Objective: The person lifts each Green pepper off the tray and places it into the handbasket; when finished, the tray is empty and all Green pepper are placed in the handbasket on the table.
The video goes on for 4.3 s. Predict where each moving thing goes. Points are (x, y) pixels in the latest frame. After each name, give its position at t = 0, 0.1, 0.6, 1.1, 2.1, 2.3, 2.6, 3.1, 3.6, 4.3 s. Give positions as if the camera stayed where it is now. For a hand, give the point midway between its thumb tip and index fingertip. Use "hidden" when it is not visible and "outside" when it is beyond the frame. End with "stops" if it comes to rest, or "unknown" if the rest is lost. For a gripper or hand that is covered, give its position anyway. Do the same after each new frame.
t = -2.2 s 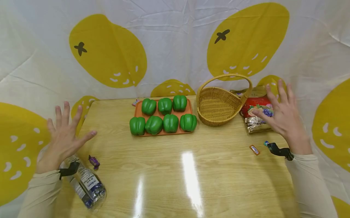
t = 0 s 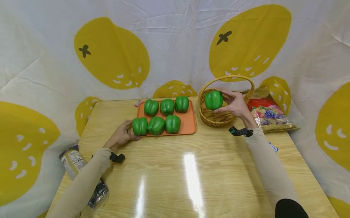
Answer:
green bell pepper: (173, 124) (173, 124) (173, 124) (173, 124) (173, 124) (172, 124) (186, 117) (223, 97) (225, 96) (224, 100)
right hand: (217, 101) (215, 98) (212, 100) (212, 100) (172, 122) (171, 124) (188, 119) (225, 96) (225, 95) (224, 99)

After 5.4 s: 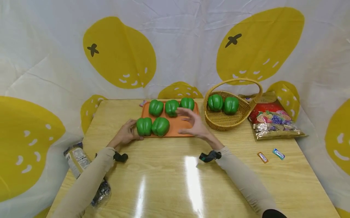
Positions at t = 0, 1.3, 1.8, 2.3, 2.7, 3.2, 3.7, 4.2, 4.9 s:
green bell pepper: (161, 127) (220, 102) (219, 109) (217, 115) stops
green bell pepper: (144, 127) (144, 127) (144, 127) (144, 127) (144, 127) (144, 127) (145, 127) (160, 124) (239, 107)
right hand: (178, 119) (223, 103) (221, 108) (217, 114) (216, 108) (155, 124) (143, 126) (159, 125) (239, 106)

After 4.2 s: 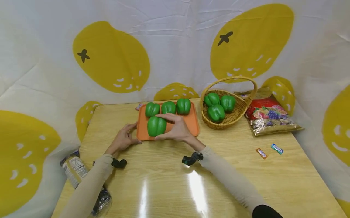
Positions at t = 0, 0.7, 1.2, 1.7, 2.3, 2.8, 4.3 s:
green bell pepper: (156, 126) (234, 104) (235, 109) (229, 115) stops
green bell pepper: (183, 107) (183, 107) (183, 107) (183, 107) (183, 107) (183, 107) (229, 100)
right hand: (155, 127) (235, 104) (235, 109) (230, 110) (230, 108) (183, 105) (230, 101)

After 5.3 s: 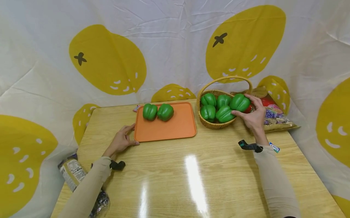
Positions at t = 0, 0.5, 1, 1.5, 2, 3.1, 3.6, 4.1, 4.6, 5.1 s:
green bell pepper: (165, 112) (165, 112) (165, 112) (165, 112) (164, 111) (209, 105) (216, 97) (210, 95) stops
right hand: (240, 103) (242, 104) (245, 102) (173, 113) (163, 109) (213, 106) (219, 96) (211, 95) (215, 95) (211, 102)

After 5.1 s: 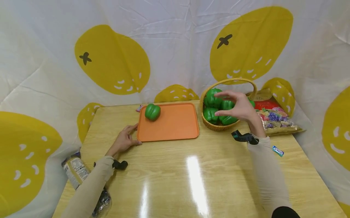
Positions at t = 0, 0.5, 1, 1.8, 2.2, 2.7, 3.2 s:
green bell pepper: (153, 112) (153, 112) (152, 112) (200, 116) (221, 108) (215, 112) (216, 115)
right hand: (214, 104) (158, 113) (150, 112) (205, 117) (226, 109) (220, 113) (219, 115)

